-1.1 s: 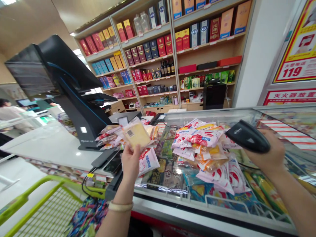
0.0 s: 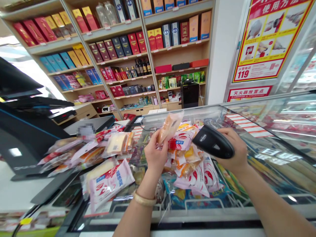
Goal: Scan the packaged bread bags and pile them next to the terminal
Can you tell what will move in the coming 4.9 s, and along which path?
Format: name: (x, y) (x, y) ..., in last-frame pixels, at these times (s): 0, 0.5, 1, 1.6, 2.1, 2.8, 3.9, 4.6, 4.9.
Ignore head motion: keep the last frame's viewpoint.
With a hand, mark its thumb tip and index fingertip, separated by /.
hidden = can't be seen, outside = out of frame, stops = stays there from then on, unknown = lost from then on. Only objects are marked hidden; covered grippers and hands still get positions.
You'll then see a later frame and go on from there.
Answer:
black handheld barcode scanner: (213, 142) (225, 133) (221, 133) (219, 133) (217, 134) (219, 134) (211, 148) (219, 139) (220, 137)
clear bread bag with orange label: (169, 128) (178, 132) (175, 133) stops
pink bread bag: (111, 184) (111, 184) (111, 184) (111, 184) (112, 183) (138, 140) (153, 135) (151, 134) (154, 139)
left hand: (165, 139)/(161, 131) (169, 144)/(173, 133) (175, 147)/(173, 131) (115, 194)/(121, 167) (113, 191)/(115, 168) (128, 138)/(140, 129) (159, 143)/(158, 144) (155, 142)/(150, 135) (154, 145)/(152, 139)
right hand: (211, 145)/(211, 141) (217, 138)/(222, 133) (217, 137)/(221, 133) (214, 140)/(220, 136) (214, 140)/(218, 136) (215, 139)/(219, 134) (204, 153)/(204, 145) (210, 145)/(213, 136) (212, 143)/(216, 135)

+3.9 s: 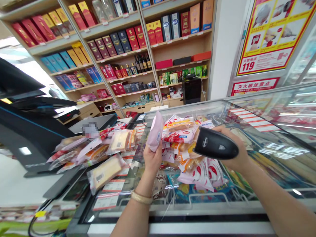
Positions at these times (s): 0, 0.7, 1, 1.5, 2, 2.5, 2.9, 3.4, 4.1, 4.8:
black handheld barcode scanner: (215, 144) (223, 134) (225, 132) (221, 134) (218, 135) (216, 136) (214, 138) (207, 146) (215, 137) (219, 137)
pink bread bag: (156, 132) (154, 130) (156, 135) (150, 140) stops
clear bread bag with orange label: (106, 172) (106, 172) (106, 172) (106, 172) (108, 170) (109, 179) (113, 166) (160, 132) (156, 122) (161, 136)
left hand: (162, 140)/(161, 140) (158, 139)/(153, 131) (156, 141)/(154, 136) (146, 149)/(143, 141) (110, 177)/(101, 165) (110, 185)/(100, 179) (115, 176)/(110, 171) (161, 142)/(152, 135) (155, 136)/(150, 126) (128, 144)/(121, 143)
right hand: (208, 149)/(208, 141) (214, 141)/(217, 131) (216, 138)/(220, 130) (215, 139)/(220, 133) (213, 141)/(216, 133) (210, 142)/(214, 135) (208, 144)/(211, 136) (205, 150)/(204, 143) (213, 142)/(213, 137) (215, 142)/(217, 136)

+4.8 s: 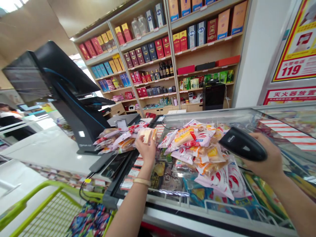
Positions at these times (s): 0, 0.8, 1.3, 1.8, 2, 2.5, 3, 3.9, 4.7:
black handheld barcode scanner: (243, 145) (240, 146) (238, 148) (226, 161) (225, 160) (246, 145) (243, 145) (240, 149) (231, 149)
clear bread bag with orange label: (145, 136) (145, 136) (152, 130) (169, 131) (171, 131) (176, 141) (181, 188) stops
clear bread bag with orange label: hidden hidden hidden (150, 135) (150, 135) (150, 135) (150, 135) hidden (175, 132)
left hand: (151, 139)/(145, 137) (144, 140)/(142, 141) (150, 135)/(145, 135) (166, 143)/(163, 139) (167, 144)/(164, 140) (162, 145)/(163, 141) (175, 158)/(174, 157) unknown
right hand: (239, 150)/(241, 143) (236, 149)/(236, 143) (232, 152)/(234, 146) (224, 160)/(219, 154) (223, 161)/(220, 155) (237, 148)/(240, 144) (236, 148)/(239, 144) (235, 152)/(237, 148) (226, 153)/(226, 146)

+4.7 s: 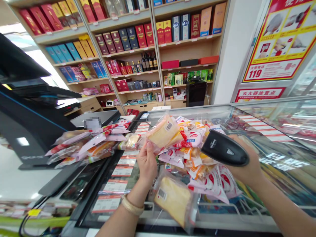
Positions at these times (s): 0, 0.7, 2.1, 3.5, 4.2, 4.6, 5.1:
black handheld barcode scanner: (225, 149) (232, 144) (226, 146) (226, 150) (231, 146) (228, 146) (228, 145)
clear bread bag with orange label: (163, 133) (176, 173) (164, 186) (164, 186) (164, 186) hidden hidden
clear sandwich bag with green print: (132, 141) (132, 141) (134, 140) (151, 132) (168, 148) (167, 180) (166, 194)
left hand: (149, 143)/(153, 139) (167, 152)/(162, 163) (137, 147)/(142, 143) (129, 131)/(131, 131) (156, 161)/(161, 157) (173, 210)/(182, 196) (116, 160)/(116, 146)
right hand: (219, 154)/(219, 146) (221, 150)/(227, 142) (220, 150)/(225, 145) (222, 154)/(220, 146) (225, 150)/(227, 144) stops

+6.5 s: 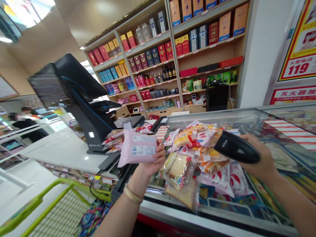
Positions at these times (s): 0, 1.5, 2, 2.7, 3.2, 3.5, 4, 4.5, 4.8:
black handheld barcode scanner: (237, 148) (247, 144) (244, 146) (245, 153) (240, 152) (238, 153) (240, 160) (245, 159) (242, 157)
pink bread bag: (138, 147) (177, 156) (181, 160) stops
pink bread bag: hidden hidden (133, 132) (134, 131) (141, 121) (159, 133) (153, 148) (169, 144) (173, 144)
left hand: (158, 145)/(157, 143) (170, 140)/(167, 145) (161, 145)/(161, 143) (132, 132)/(135, 131) (127, 121)/(132, 126) (149, 135)/(151, 134) (177, 150)/(174, 150) (179, 144)/(177, 149) (182, 138)/(184, 145)
right hand: (232, 151)/(233, 146) (238, 149)/(241, 142) (237, 151)/(240, 144) (236, 156)/(237, 150) (234, 154)/(236, 148) (232, 155)/(233, 149) (232, 162)/(230, 154) (233, 163)/(230, 151) (230, 163)/(229, 152)

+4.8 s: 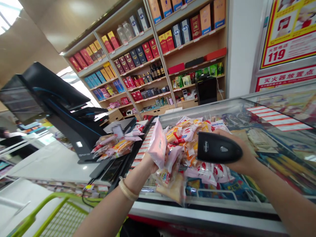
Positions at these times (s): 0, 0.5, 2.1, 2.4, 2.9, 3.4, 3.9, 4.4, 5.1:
black handheld barcode scanner: (219, 148) (232, 130) (230, 143) (226, 141) (225, 141) (226, 149) (224, 157) (227, 148) (230, 133)
pink bread bag: (158, 144) (163, 148) (169, 154) stops
pink bread bag: hidden (135, 132) (136, 129) (128, 118) (133, 144) (135, 148) (152, 142) (151, 139) (173, 141)
left hand: (167, 137)/(170, 143) (158, 138)/(156, 143) (138, 130)/(136, 129) (120, 121)/(125, 122) (146, 144)/(143, 138) (159, 152)/(152, 146) (161, 153)/(157, 147) (158, 144)/(155, 143) (150, 135)/(154, 133)
right hand: (208, 155)/(208, 145) (220, 138)/(224, 128) (221, 146)/(221, 136) (219, 145)/(220, 136) (216, 145)/(219, 137) (217, 152)/(214, 143) (215, 158)/(212, 152) (217, 151)/(216, 143) (224, 139)/(226, 130)

